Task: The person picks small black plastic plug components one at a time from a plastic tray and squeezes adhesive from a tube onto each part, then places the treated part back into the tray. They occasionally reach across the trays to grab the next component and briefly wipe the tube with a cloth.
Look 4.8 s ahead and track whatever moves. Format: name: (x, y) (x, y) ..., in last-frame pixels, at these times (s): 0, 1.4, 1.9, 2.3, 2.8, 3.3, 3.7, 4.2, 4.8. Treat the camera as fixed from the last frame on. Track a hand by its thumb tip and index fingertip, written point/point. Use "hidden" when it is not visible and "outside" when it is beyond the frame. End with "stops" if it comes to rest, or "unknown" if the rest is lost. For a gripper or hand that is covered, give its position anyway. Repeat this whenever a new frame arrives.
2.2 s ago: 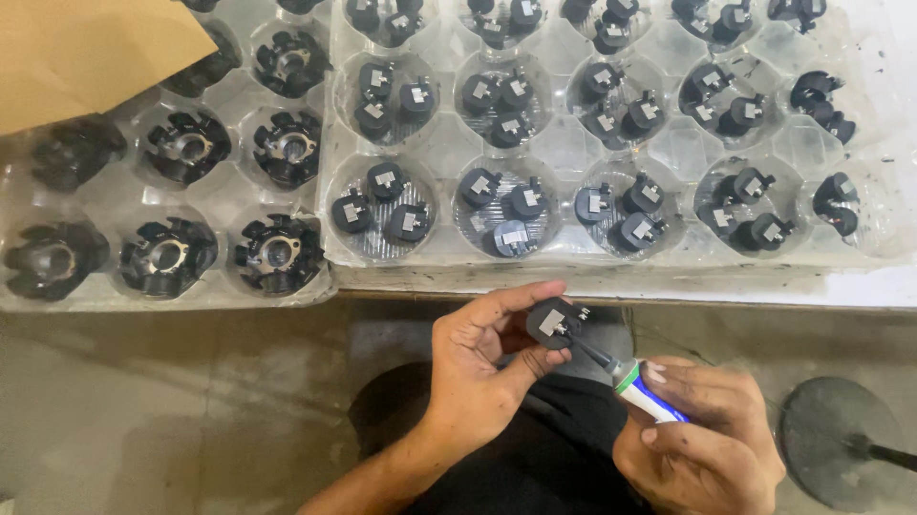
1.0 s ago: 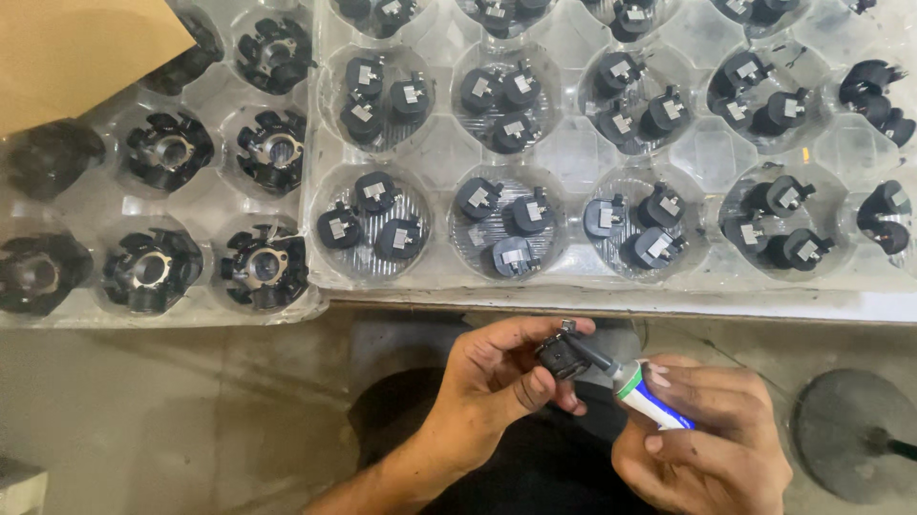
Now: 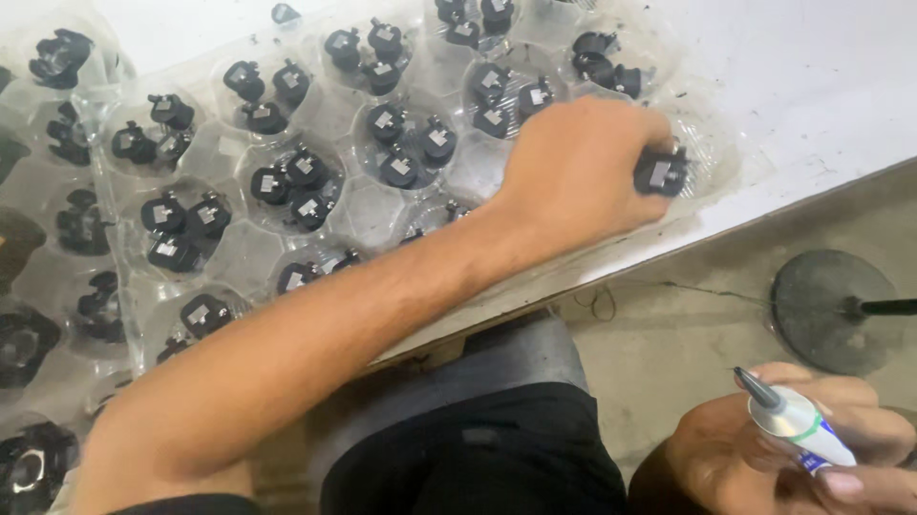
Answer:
white and blue adhesive tube: (800, 426) (735, 389) (628, 379) (588, 385) (586, 391) (578, 390) (566, 388) (573, 386) (559, 386)
black plastic plug component: (661, 172) (696, 168) stops
black plastic plug component: hidden (656, 193) (491, 350) (463, 347) (459, 356) (456, 352) (448, 349) (472, 371) (463, 371)
left hand: (659, 200)/(659, 156) (633, 212)/(663, 151) (510, 369)/(487, 313) (480, 365)/(453, 314) (474, 375)/(447, 321) (468, 379)/(442, 318) (467, 376)/(438, 315) (471, 402)/(474, 339) (450, 395)/(480, 343)
right hand: (773, 401)/(829, 438) (702, 368)/(761, 392) (601, 384)/(670, 396) (558, 385)/(619, 394) (561, 404)/(607, 419) (552, 406)/(602, 420) (544, 403)/(585, 412) (546, 402)/(592, 416) (538, 395)/(577, 412)

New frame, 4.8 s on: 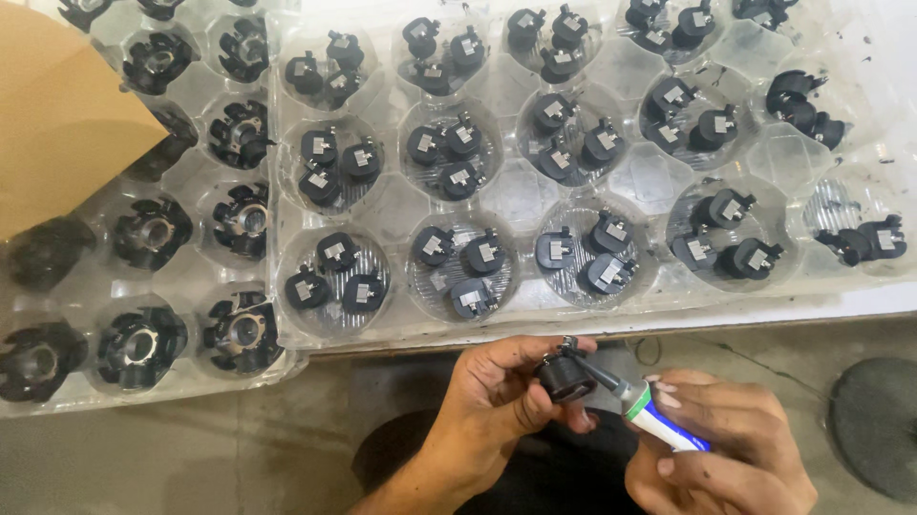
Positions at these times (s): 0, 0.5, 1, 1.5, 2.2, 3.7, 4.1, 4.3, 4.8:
white and blue adhesive tube: (658, 419) (846, 472) (884, 486) (898, 505) (705, 411) (671, 426) (669, 425) (693, 434) (687, 429)
black plastic plug component: (565, 375) (700, 238) hidden hidden (835, 186) stops
black plastic plug component: (847, 246) (847, 246) (847, 246) (737, 291) (596, 349) (574, 351) (575, 352) (588, 371) (597, 387)
left hand: (549, 395)/(582, 352) (685, 280)/(701, 209) (798, 163)/(802, 163) (810, 242)/(804, 194) (596, 371)/(564, 303) (581, 383)/(576, 318) (590, 385)/(585, 319) (593, 400)/(591, 337) (590, 412)/(604, 361)
right hand: (628, 421)/(677, 450) (829, 478)/(891, 504) (865, 464)/outside (869, 471)/(888, 507) (679, 406)/(751, 437) (631, 446)/(689, 464) (633, 444)/(689, 461) (644, 437)/(715, 462) (640, 454)/(712, 464)

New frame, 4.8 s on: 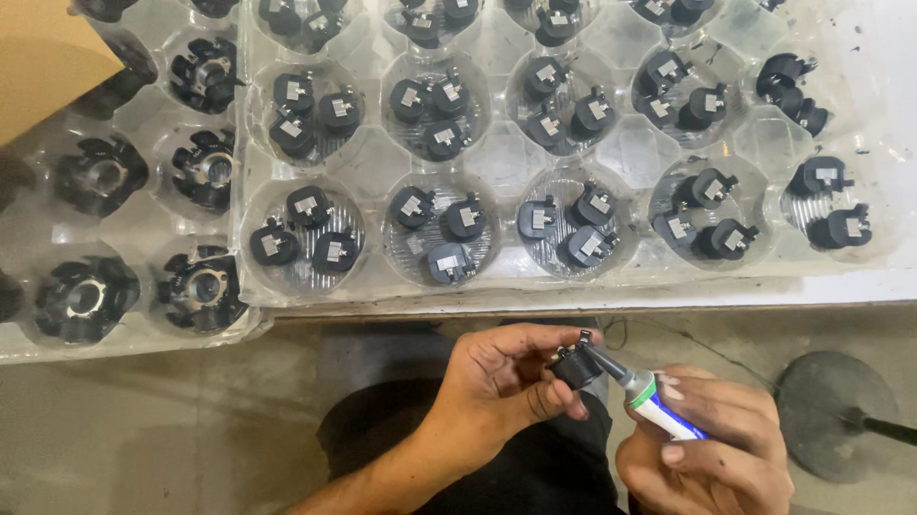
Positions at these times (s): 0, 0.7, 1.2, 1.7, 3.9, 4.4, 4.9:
white and blue adhesive tube: (659, 409) (722, 413) (828, 455) (766, 445) (553, 327) hidden hidden
black plastic plug component: (576, 365) (580, 365) (693, 288) (804, 212) hidden hidden hidden
brown cardboard box: (46, 57) (46, 57) (46, 57) hidden outside outside outside
left hand: (567, 389)/(584, 340) (589, 391)/(596, 327) (799, 219)/(783, 169) (745, 227)/(731, 203) outside outside outside
right hand: (611, 431)/(681, 443) (691, 397)/(753, 445) (805, 433)/(855, 486) (754, 436)/(806, 481) (548, 315)/(535, 301) (551, 317)/(542, 303) (495, 291)/(491, 273)

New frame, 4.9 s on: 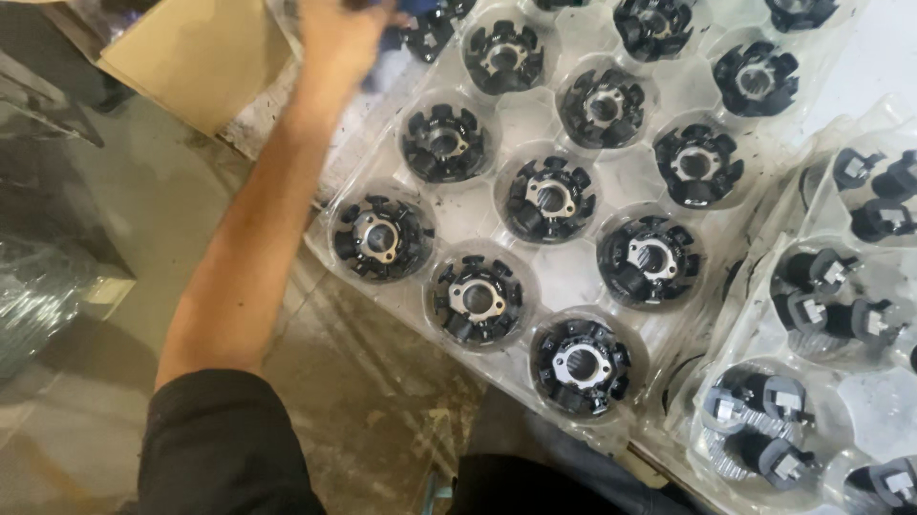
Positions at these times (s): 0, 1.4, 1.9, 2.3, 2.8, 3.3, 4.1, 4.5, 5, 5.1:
white and blue adhesive tube: hidden (530, 296) (524, 323) (480, 333) (521, 349) (531, 355) (535, 363) (538, 382) (542, 412) (545, 412)
blue cloth: (393, 29) (458, 204) (459, 216) (475, 254) (483, 261) (482, 263) (482, 266) (481, 272) (488, 303) (487, 303)
left hand: outside (453, 314)/(456, 277) (476, 317)/(466, 300) (450, 352)/(440, 341) (483, 339)/(480, 326) (491, 341)/(492, 329) (499, 349)/(498, 336) (498, 360)/(497, 342) (483, 395)/(487, 369) (486, 403)/(489, 374)
right hand: (709, 446)/(721, 429) (527, 311)/(548, 297) (516, 344)/(533, 307) (487, 358)/(505, 341) (528, 380)/(536, 363) (548, 354)/(551, 361) (545, 369)/(535, 387) (575, 417)/(568, 394) (581, 476)/(563, 457) (579, 468)/(565, 447)

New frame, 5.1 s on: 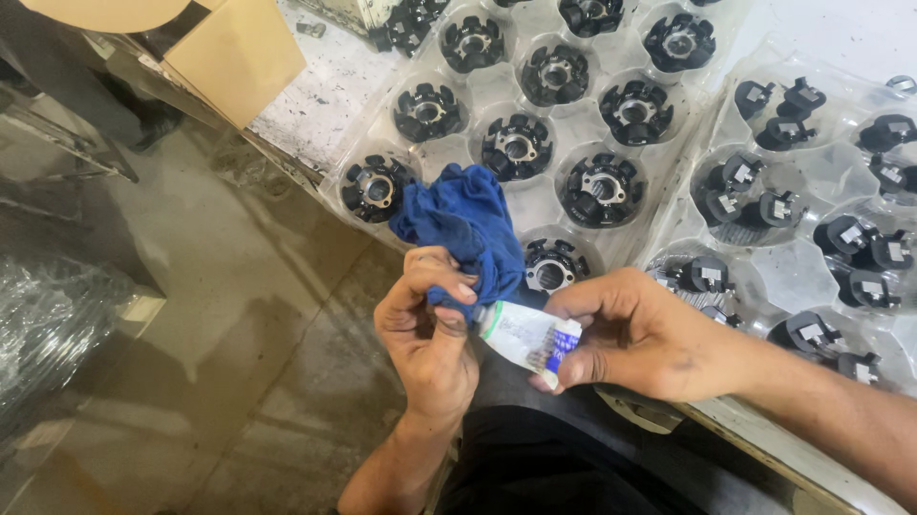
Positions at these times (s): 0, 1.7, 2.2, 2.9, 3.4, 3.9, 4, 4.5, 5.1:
white and blue adhesive tube: (524, 338) (766, 318) outside outside outside outside outside outside outside
blue cloth: (460, 229) hidden (314, 87) hidden hidden hidden hidden hidden hidden
right hand: (555, 380)/(543, 367) (780, 333)/(784, 319) outside outside outside outside outside outside outside

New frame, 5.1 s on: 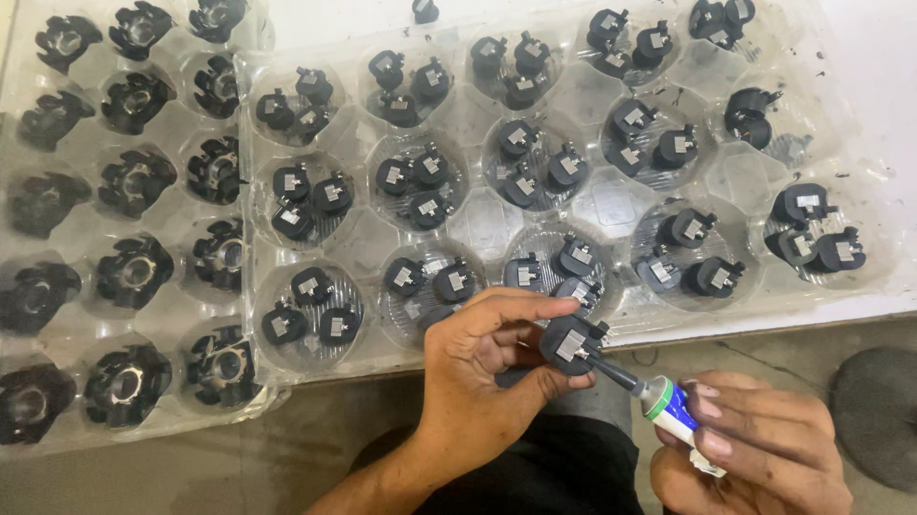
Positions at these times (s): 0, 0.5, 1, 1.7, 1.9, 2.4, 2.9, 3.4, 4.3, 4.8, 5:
white and blue adhesive tube: (676, 415) (677, 418) (708, 435) (671, 414) (701, 408) (885, 479) (851, 441) (779, 408) (639, 415) (635, 404) (637, 406)
black plastic plug component: (570, 343) (568, 341) (591, 373) (581, 369) (583, 364) (784, 113) (797, 145) stops
black plastic plug component: (749, 103) (749, 103) (749, 103) (749, 103) (749, 103) (744, 100) (739, 97) (735, 95) (534, 346) (547, 345) (547, 345)
left hand: (579, 374)/(571, 310) (579, 374)/(567, 309) (592, 406)/(592, 333) (571, 397)/(594, 346) (587, 393)/(595, 328) (759, 139)/(770, 92) (711, 112)/(737, 82) (716, 110)/(741, 71) (543, 366)/(534, 313) (556, 373)/(548, 314) (558, 375)/(546, 311)
right hand: (659, 421)/(713, 427) (654, 422)/(710, 433) (684, 405)/(751, 427) (652, 418)/(707, 429) (691, 427)/(751, 421) (868, 479)/outside (859, 444)/(895, 458) (784, 417)/(829, 431) (617, 433)/(666, 441) (621, 425)/(662, 437) (626, 424)/(663, 439)

